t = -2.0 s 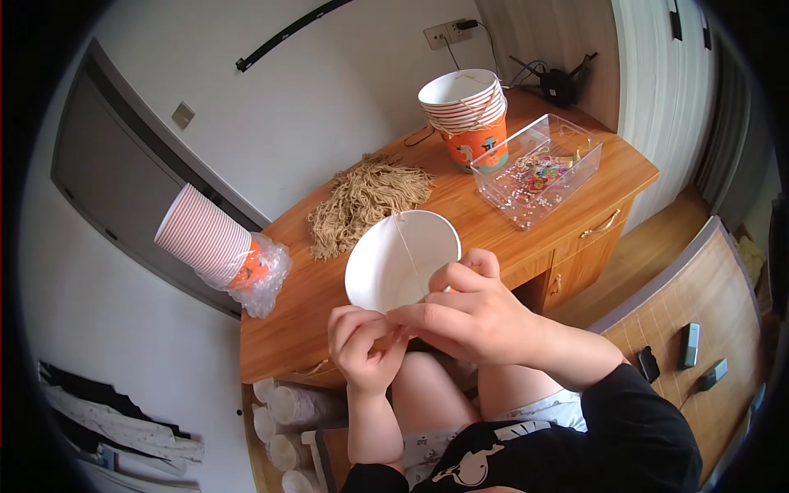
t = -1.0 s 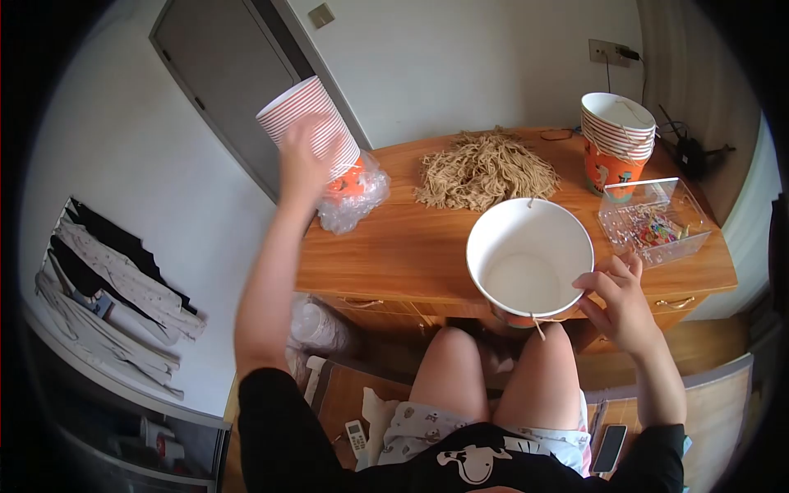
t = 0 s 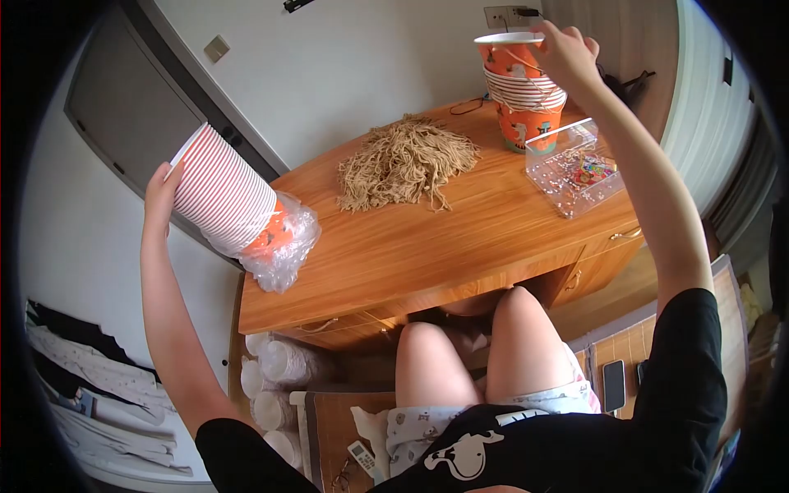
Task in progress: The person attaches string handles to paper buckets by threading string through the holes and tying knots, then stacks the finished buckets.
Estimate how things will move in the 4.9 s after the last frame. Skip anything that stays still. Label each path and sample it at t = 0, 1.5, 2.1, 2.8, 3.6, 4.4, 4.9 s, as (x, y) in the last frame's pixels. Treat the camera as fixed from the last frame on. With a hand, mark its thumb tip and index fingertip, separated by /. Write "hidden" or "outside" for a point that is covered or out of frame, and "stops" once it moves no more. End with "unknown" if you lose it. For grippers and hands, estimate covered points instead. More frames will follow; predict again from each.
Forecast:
orange paper bucket: (192, 154) (372, 233) (416, 225) (421, 226) stops
tan string handle: hidden hidden hidden hidden (452, 138) (455, 371) (440, 404)
left hand: (180, 161)/(176, 181) (393, 278)/(362, 273) (452, 262)/(436, 262) (424, 284)/(349, 237) (440, 282)/(364, 235) (464, 369)/(471, 350) (431, 394)/(438, 372)
right hand: (532, 44)/(534, 31) (446, 147)/(451, 146) (451, 142)/(457, 142) (451, 145)/(456, 144) (507, 129)/(493, 136) (462, 368)/(470, 377) (464, 417)/(463, 410)

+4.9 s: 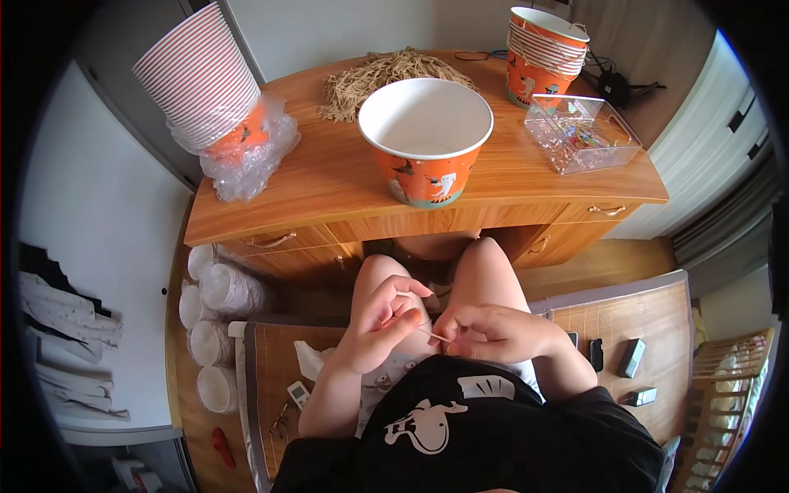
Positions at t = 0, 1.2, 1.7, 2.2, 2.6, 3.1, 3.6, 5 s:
tan string handle: (427, 330) (450, 294) (444, 251) (416, 184) (446, 179) (415, 173) (414, 166) (423, 167)
left hand: (420, 315)/(427, 291) (443, 288)/(449, 304) (431, 257)/(435, 257) (415, 195)/(409, 201) (416, 184)/(415, 178) (419, 177)/(414, 181) (421, 177)/(411, 175) (405, 163)/(411, 168)
right hand: (451, 349)/(450, 341) (456, 299)/(457, 286) (446, 246)/(449, 234) (448, 204)/(463, 195) (457, 189)/(471, 182) (439, 142)/(429, 137) (428, 146)/(428, 145) (428, 188)/(436, 172)

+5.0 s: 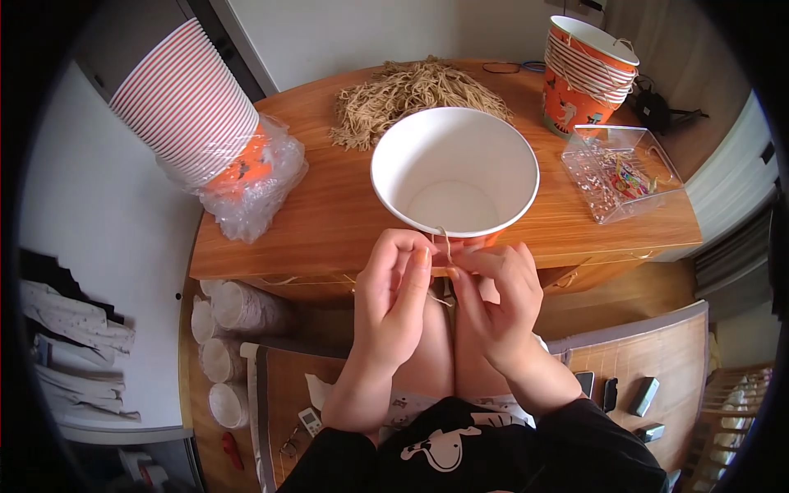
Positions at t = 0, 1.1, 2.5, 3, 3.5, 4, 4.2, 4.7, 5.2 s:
tan string handle: (446, 250) (451, 280) (441, 255) (404, 259) (413, 255) (414, 256) (413, 259) (416, 260) (425, 258)
left hand: (423, 248)/(431, 252) (443, 262)/(439, 256) (433, 255)/(439, 247) (417, 262)/(414, 254) (419, 259)/(415, 251) (419, 262)/(415, 253) (417, 263)/(411, 250) (415, 264)/(404, 252) (418, 261)/(416, 252)
right hand: (451, 272)/(461, 260) (450, 319)/(483, 293) (461, 277)/(457, 263) (433, 257)/(411, 233) (437, 253)/(415, 234) (436, 253)/(422, 231) (435, 260)/(414, 236) (439, 265)/(422, 242) (444, 264)/(433, 239)

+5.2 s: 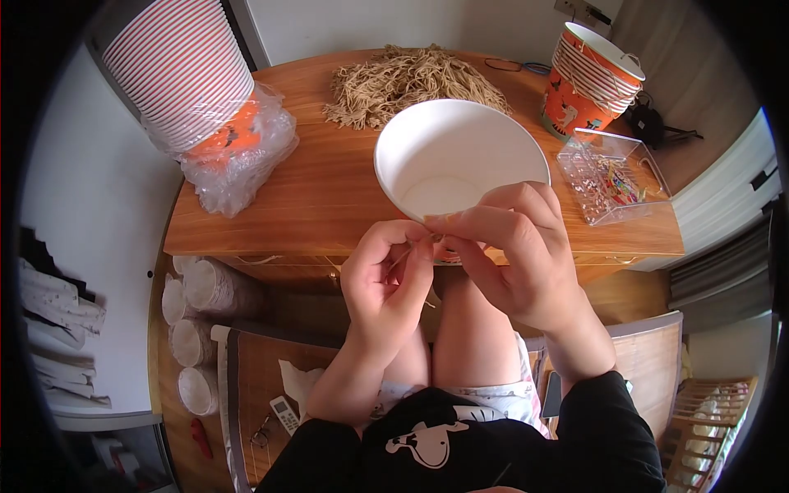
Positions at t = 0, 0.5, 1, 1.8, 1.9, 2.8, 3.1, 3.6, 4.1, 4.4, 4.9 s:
orange paper bucket: (461, 174) (464, 173) (470, 186) (475, 184) (475, 185) (486, 211) (551, 299) (555, 291) (555, 296) (550, 308) (544, 325)
tan string handle: (435, 239) (438, 239) (455, 297) (490, 274) (484, 278) (511, 316) (535, 415) (543, 413) (550, 412) (502, 435) (490, 446)
left hand: (425, 242)/(423, 233) (420, 246)/(418, 236) (440, 270)/(455, 243) (467, 263)/(474, 243) (469, 264)/(477, 244) (475, 286)/(472, 272) (522, 388)/(535, 399) (538, 387)/(549, 395) (544, 383)/(555, 386) (521, 398)/(516, 405) (511, 422)/(499, 413)
right hand: (453, 248)/(451, 218) (448, 248)/(456, 230) (453, 279)/(457, 267) (459, 302)/(497, 280) (461, 304)/(489, 283) (548, 326)/(559, 311) (609, 235)/(611, 204) (592, 221)/(588, 203) (576, 225)/(565, 221) (602, 214)/(574, 214) (574, 235)/(559, 232)

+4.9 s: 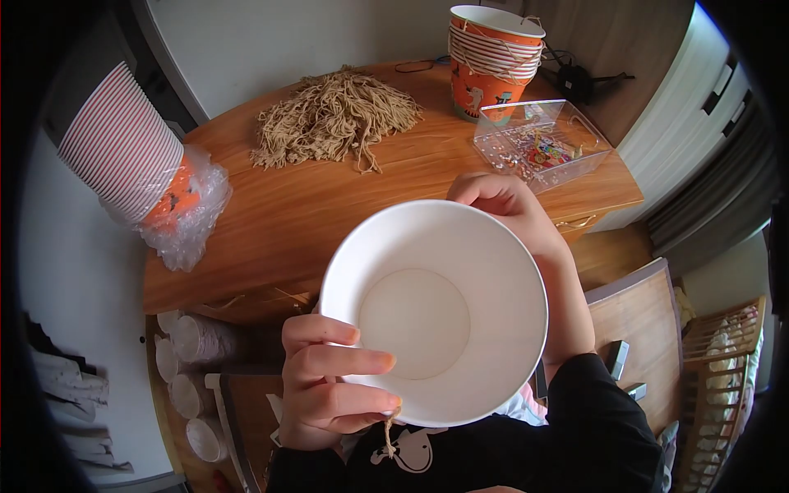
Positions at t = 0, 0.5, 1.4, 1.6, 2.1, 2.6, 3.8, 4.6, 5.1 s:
orange paper bucket: (433, 312) (428, 307) (428, 335) (426, 341) (419, 359) (388, 315) (384, 379) (421, 193) (425, 188)
tan string handle: (390, 436) (406, 430) (450, 455) (453, 460) (388, 478) (369, 434) (486, 327) (427, 233) (425, 238)
left hand: (410, 412)/(393, 404) (419, 404)/(406, 400) (431, 436)/(439, 436) (433, 438)/(442, 439) (400, 459)/(395, 463) (381, 411)/(366, 407) (279, 381)/(293, 366) (449, 387)/(443, 372) (351, 310)/(359, 303)
right hand: (463, 215)/(449, 216) (469, 220)/(446, 217) (477, 251)/(463, 237) (475, 256)/(462, 241) (467, 263)/(450, 262) (511, 169)/(507, 160) (514, 316)/(491, 344) (397, 322)/(383, 317) (393, 280)/(371, 275)

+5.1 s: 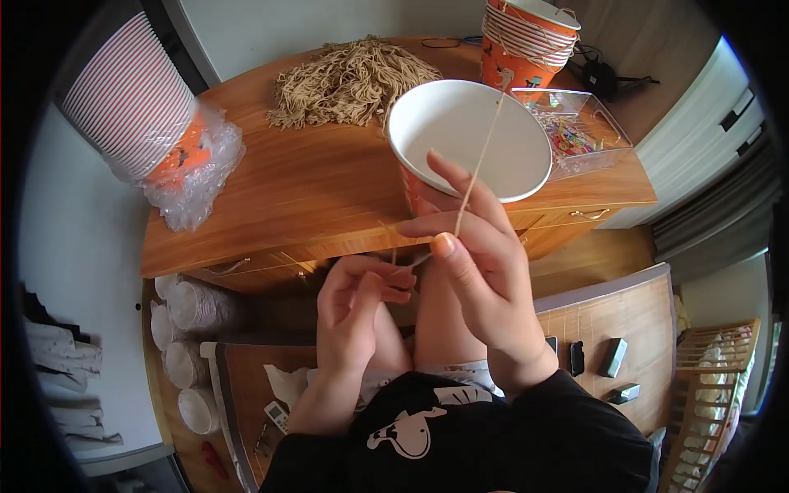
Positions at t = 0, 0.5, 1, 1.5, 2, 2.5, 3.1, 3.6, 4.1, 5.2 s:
tan string handle: (466, 203) (505, 243) (513, 251) (521, 213) (478, 229) (435, 179) (521, 178) (528, 163) (486, 193) (483, 172)
left hand: (376, 275)/(384, 269) (379, 223)/(389, 210) (400, 220)/(404, 208) (411, 215)/(407, 202) (422, 204)/(418, 194) (422, 206)/(423, 193) (425, 211)/(423, 210) (424, 194)/(421, 189) (437, 198)/(436, 189) (426, 198)/(438, 187)
right hand: (439, 241)/(409, 236) (479, 279)/(462, 281) (502, 269)/(491, 264) (522, 235)/(527, 219) (466, 175)/(451, 154) (463, 170)/(442, 141) (443, 254)/(457, 229) (452, 228)/(467, 217) (438, 253)/(449, 249) (446, 221)/(448, 205)

